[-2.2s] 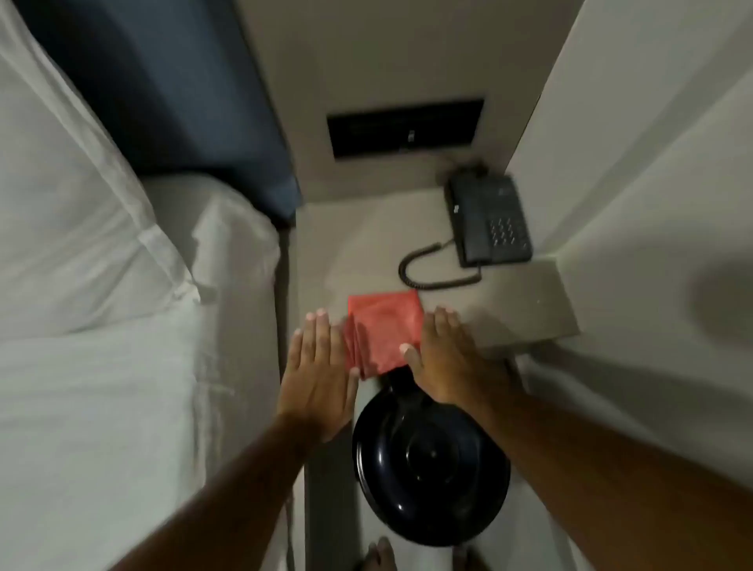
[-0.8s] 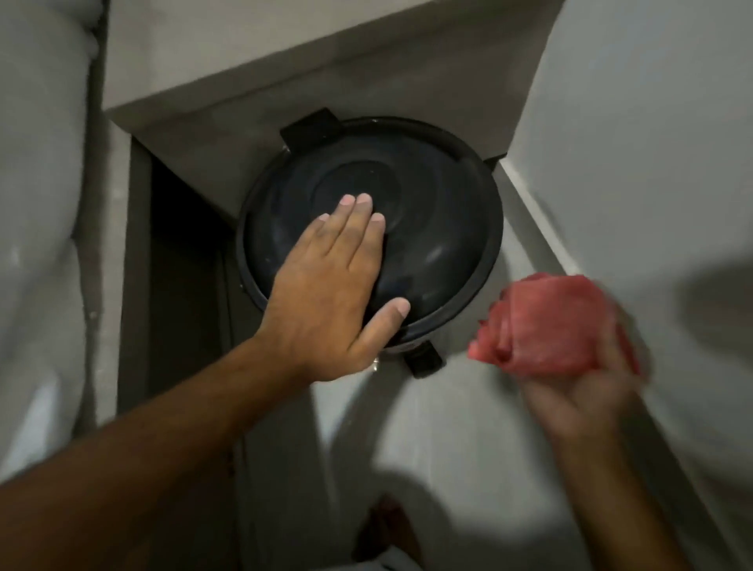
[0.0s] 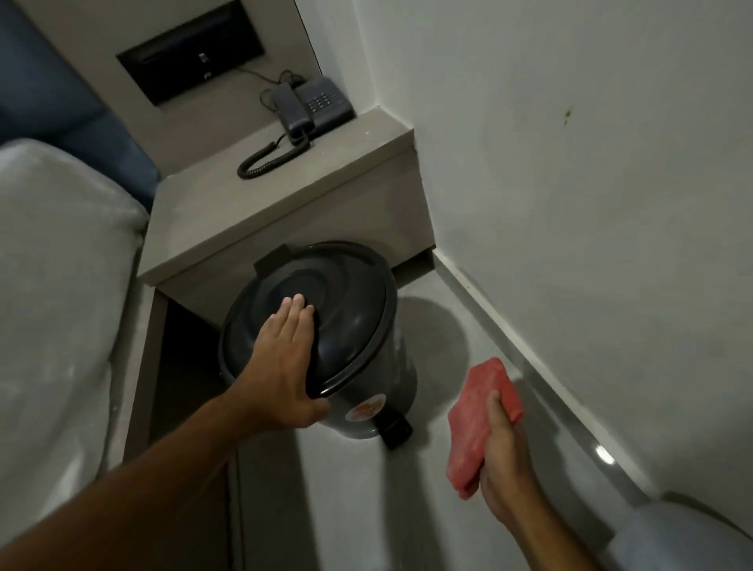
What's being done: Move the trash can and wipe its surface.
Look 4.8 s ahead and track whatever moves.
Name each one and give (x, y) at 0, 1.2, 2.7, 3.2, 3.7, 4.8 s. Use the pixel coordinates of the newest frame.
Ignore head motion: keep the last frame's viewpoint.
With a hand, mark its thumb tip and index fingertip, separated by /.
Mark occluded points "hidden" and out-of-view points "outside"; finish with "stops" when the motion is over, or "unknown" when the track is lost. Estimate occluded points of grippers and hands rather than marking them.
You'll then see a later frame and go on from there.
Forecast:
red cloth rag: (475, 421) (437, 364) (418, 407) (405, 392) (374, 361) (418, 345)
black pedal trash can: (327, 341) (312, 361) (322, 341) (302, 353) (300, 345) (310, 331)
left hand: (330, 404)/(312, 302) (248, 380)/(239, 296) (309, 339)/(293, 286) (254, 380)/(243, 295) (266, 371)/(249, 297) (379, 364)/(336, 285)
right hand: (489, 390)/(471, 391) (426, 351)/(434, 326) (378, 393)/(418, 377) (371, 378)/(404, 358) (338, 357)/(360, 323) (440, 316)/(419, 316)

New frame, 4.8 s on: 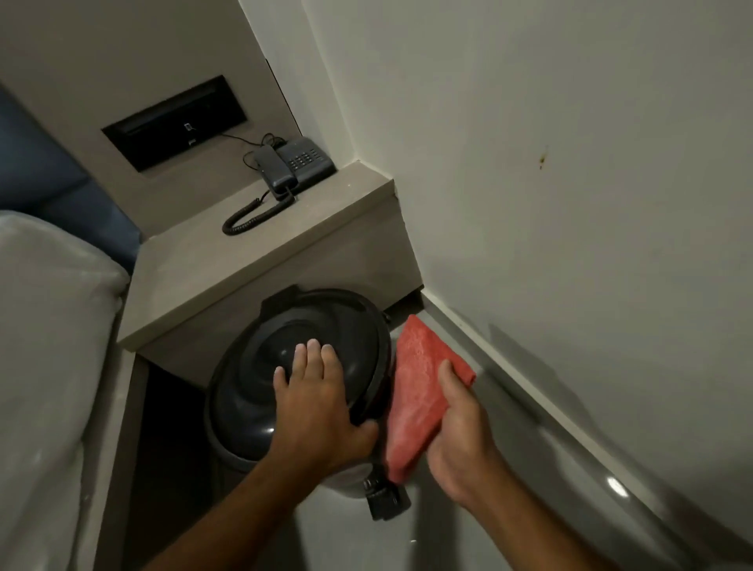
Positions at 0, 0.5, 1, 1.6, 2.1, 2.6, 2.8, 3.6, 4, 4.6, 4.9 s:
red cloth rag: (420, 391) (492, 448) (491, 449) (453, 415) (349, 375) (358, 415) (434, 422) (380, 342) (370, 408) (356, 443) (423, 410)
black pedal trash can: (308, 389) (337, 400) (346, 417) (338, 425) (312, 407) (331, 395) (324, 395) (330, 397) (322, 397) (328, 399) (320, 398)
left hand: (381, 416)/(330, 334) (287, 474)/(274, 368) (298, 521)/(327, 373) (275, 426)/(257, 340) (269, 391)/(246, 347) (298, 363)/(269, 355) (296, 362)/(271, 353) (284, 379)/(265, 352) (284, 377)/(259, 348) (278, 385)/(260, 356) (285, 385)/(270, 357)
right hand: (441, 359)/(418, 359) (519, 401)/(483, 410) (516, 405)/(491, 416) (445, 384)/(430, 368) (306, 429)/(302, 366) (324, 466)/(311, 419) (411, 445)/(418, 399) (370, 336)/(373, 312) (347, 462)/(313, 425) (329, 476)/(302, 449) (383, 367)/(396, 343)

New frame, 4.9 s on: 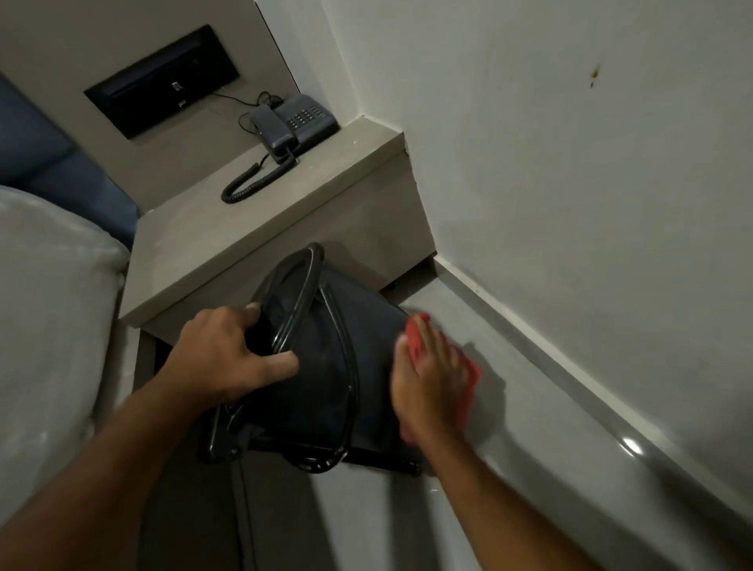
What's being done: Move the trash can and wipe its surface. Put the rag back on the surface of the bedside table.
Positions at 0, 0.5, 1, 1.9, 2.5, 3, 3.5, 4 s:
red cloth rag: (444, 377) (452, 370) (446, 429) (402, 474) (495, 379) (299, 224) (45, 149) (116, 161)
black pedal trash can: (335, 365) (341, 382) (345, 376) (387, 348) (358, 358) (358, 370) (361, 352) (361, 352)
left hand: (296, 353)/(279, 325) (269, 408)/(243, 328) (288, 391)/(261, 325) (313, 402)/(288, 345) (342, 433)/(347, 335) (292, 295)/(311, 288) outside (83, 167)/(88, 168)
right hand: (399, 333)/(412, 309) (434, 329)/(436, 350) (401, 451)/(419, 406) (410, 400)/(384, 420) (533, 304)/(493, 318) (330, 141)/(296, 175) (103, 131)/(122, 114) (129, 156)/(154, 156)

